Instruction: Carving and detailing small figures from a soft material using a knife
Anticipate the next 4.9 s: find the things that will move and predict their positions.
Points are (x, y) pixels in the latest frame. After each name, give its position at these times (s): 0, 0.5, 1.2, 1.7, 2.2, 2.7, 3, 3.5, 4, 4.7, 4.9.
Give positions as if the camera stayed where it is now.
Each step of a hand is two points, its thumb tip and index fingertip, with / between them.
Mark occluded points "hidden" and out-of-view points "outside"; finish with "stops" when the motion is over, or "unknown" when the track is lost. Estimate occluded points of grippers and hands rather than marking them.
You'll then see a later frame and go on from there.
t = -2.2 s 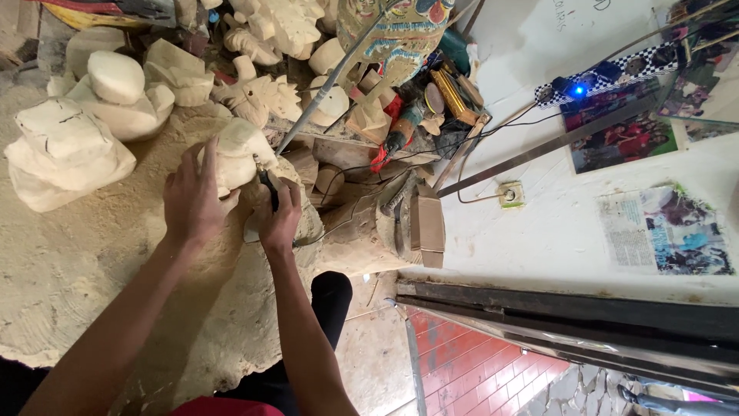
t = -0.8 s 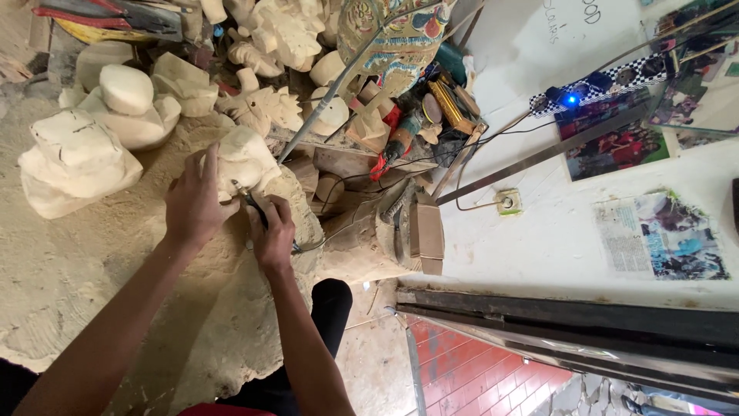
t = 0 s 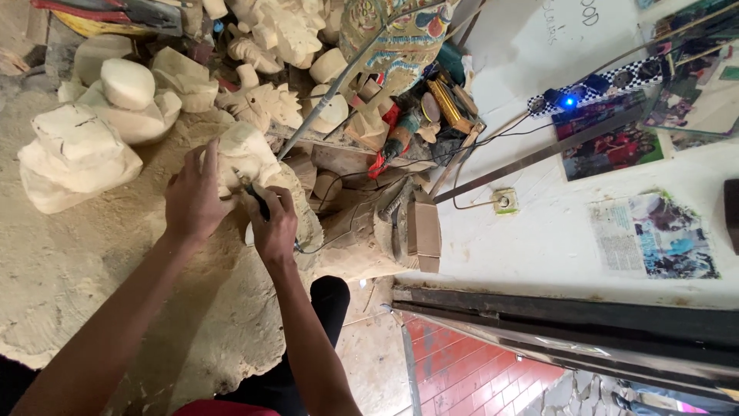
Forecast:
black rotary carving tool: (257, 201) (273, 194) (274, 193) (273, 196) (274, 194) (273, 193) (273, 196) (264, 201) (273, 195) (270, 198) (267, 198)
right hand: (247, 196)/(254, 189) (267, 189)/(272, 182) (270, 184)/(273, 178) (265, 189)/(270, 181) (270, 186)/(273, 180) (268, 187)/(272, 180) (266, 187)/(273, 186) (255, 198)/(261, 186) (266, 189)/(273, 182) (261, 193)/(270, 196) (260, 194)/(266, 191)

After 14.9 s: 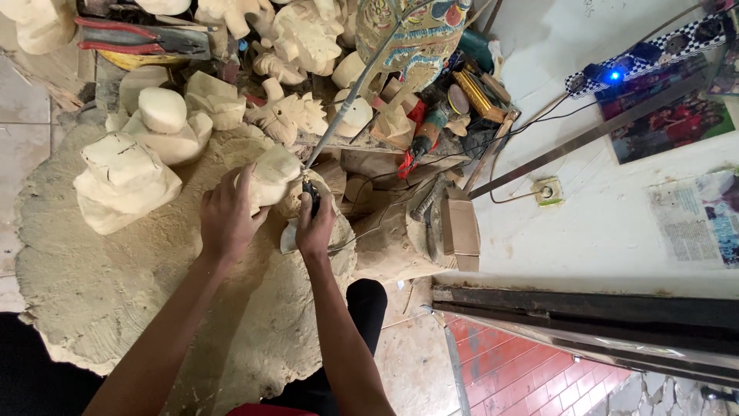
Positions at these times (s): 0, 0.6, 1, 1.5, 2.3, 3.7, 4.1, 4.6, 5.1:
black rotary carving tool: (312, 196) (308, 198) (321, 199) (310, 201) (299, 206) (303, 203) stops
left hand: (266, 208)/(251, 160) (266, 207)/(252, 160) (262, 202)/(250, 154) (270, 202)/(256, 143) (278, 185)/(282, 143) stops
right hand: (308, 193)/(314, 183) (302, 197)/(309, 184) (318, 196)/(322, 184) (306, 197)/(306, 185) (291, 203)/(292, 196) (300, 200)/(301, 187) stops

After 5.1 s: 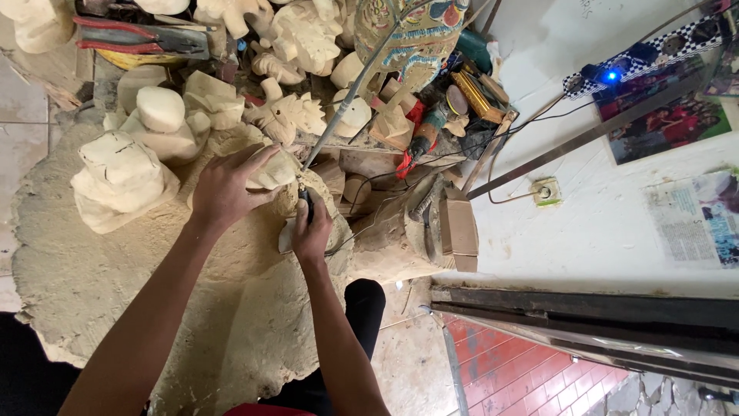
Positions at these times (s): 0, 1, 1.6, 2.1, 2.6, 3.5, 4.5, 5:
small pale wooden figure: (268, 169) (268, 168) (259, 185) (262, 178) stops
left hand: (278, 188)/(284, 144) (278, 191)/(279, 133) (278, 191)/(264, 157) (276, 182)/(266, 154) (276, 196)/(283, 152) (260, 189)/(274, 154) (264, 194)/(281, 159) (263, 192)/(279, 157)
right hand: (303, 202)/(305, 189) (299, 202)/(303, 190) (306, 202)/(308, 190) (302, 201)/(303, 188) (302, 202)/(303, 190) (292, 198)/(293, 191) (294, 197)/(295, 188) (287, 200)/(290, 189)

